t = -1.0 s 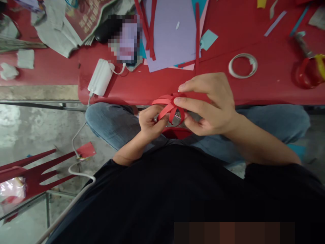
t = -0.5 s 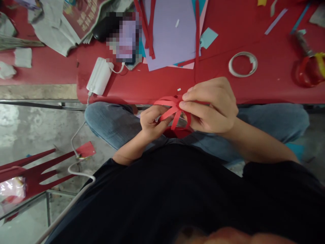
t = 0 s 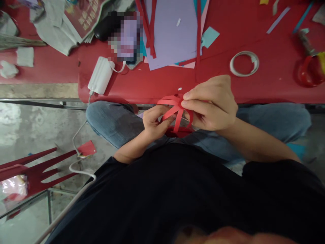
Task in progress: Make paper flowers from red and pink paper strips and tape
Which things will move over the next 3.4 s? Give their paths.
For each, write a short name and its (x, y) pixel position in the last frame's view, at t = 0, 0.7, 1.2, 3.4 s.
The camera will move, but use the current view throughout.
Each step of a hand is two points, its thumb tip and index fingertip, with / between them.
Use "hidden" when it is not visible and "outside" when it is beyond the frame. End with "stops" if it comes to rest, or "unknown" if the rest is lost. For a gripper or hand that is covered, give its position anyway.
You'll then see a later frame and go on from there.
red paper strip flower: (176, 110) (181, 72) (205, 64) (184, 113)
left hand: (177, 116)/(172, 117) (184, 84)/(179, 83) (207, 72)/(195, 72) (164, 87)/(165, 75)
right hand: (179, 114)/(179, 105) (214, 72)/(207, 75) (217, 82)/(216, 80) (181, 123)/(184, 127)

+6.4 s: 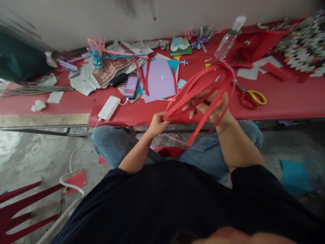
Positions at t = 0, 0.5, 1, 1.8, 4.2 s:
red paper strip flower: (202, 94) (192, 83) (202, 80) (196, 74) (199, 92)
left hand: (173, 118)/(166, 122) (177, 120)/(170, 125) (178, 125)/(178, 120) (186, 130)/(173, 133) (192, 139)/(185, 135)
right hand: (192, 104)/(192, 104) (199, 122)/(197, 76) (162, 122)/(164, 118) (171, 112)/(177, 115) (182, 109)/(179, 108)

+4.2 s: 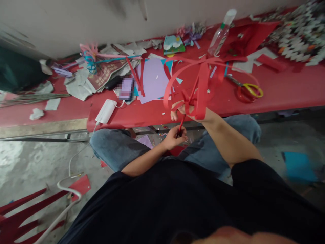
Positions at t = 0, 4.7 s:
red paper strip flower: (193, 89) (177, 63)
left hand: (189, 137)/(183, 134) (164, 119)/(167, 118)
right hand: (176, 108)/(174, 107) (176, 117)/(173, 105)

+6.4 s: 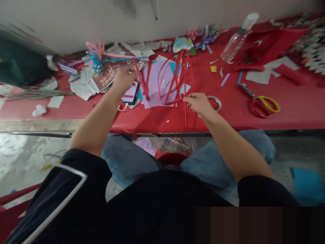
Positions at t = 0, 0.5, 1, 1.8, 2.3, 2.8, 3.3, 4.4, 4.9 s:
red paper strip flower: (175, 81) (176, 85) (169, 86) (172, 88) stops
blue paper strip flower: (97, 63) (97, 63) (111, 61) (146, 56) (149, 47) (145, 80) (137, 89) (156, 79) (145, 89)
pink paper strip flower: (97, 50) (97, 50) (109, 67) (139, 108) (131, 115) stops
right hand: (183, 98)/(185, 103) (178, 97)/(182, 105) (185, 94)/(186, 102) (170, 115)/(170, 111) (167, 120)/(168, 122) (165, 143)/(164, 143) (163, 144)/(164, 146) (165, 140)/(167, 143) (165, 138)/(167, 140)

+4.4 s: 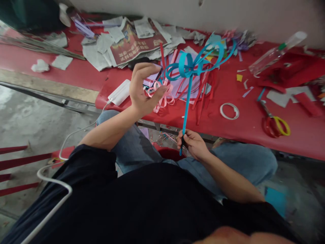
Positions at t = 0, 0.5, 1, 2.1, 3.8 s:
blue paper strip flower: (192, 68) (175, 75) (173, 75) (166, 79) (153, 93)
left hand: (163, 92)/(154, 70) (158, 93)/(155, 65) (154, 85)/(154, 57) (150, 62)/(153, 63) (155, 73)/(157, 75)
right hand: (182, 134)/(180, 137) (183, 131)/(180, 134) (183, 129)/(180, 131) (188, 126)/(185, 126) (188, 127)/(184, 124)

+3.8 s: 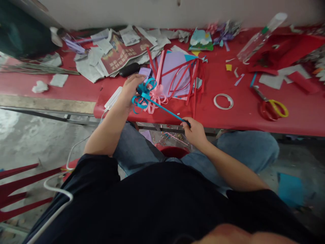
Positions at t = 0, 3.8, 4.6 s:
blue paper strip flower: (145, 96) (105, 73) (105, 73)
pink paper strip flower: (156, 95) (188, 56) (208, 75)
left hand: (143, 77)/(146, 78) (168, 64)/(170, 81) (195, 106)/(184, 110)
right hand: (184, 123)/(181, 121) (220, 116)/(210, 123) (264, 65)/(264, 71)

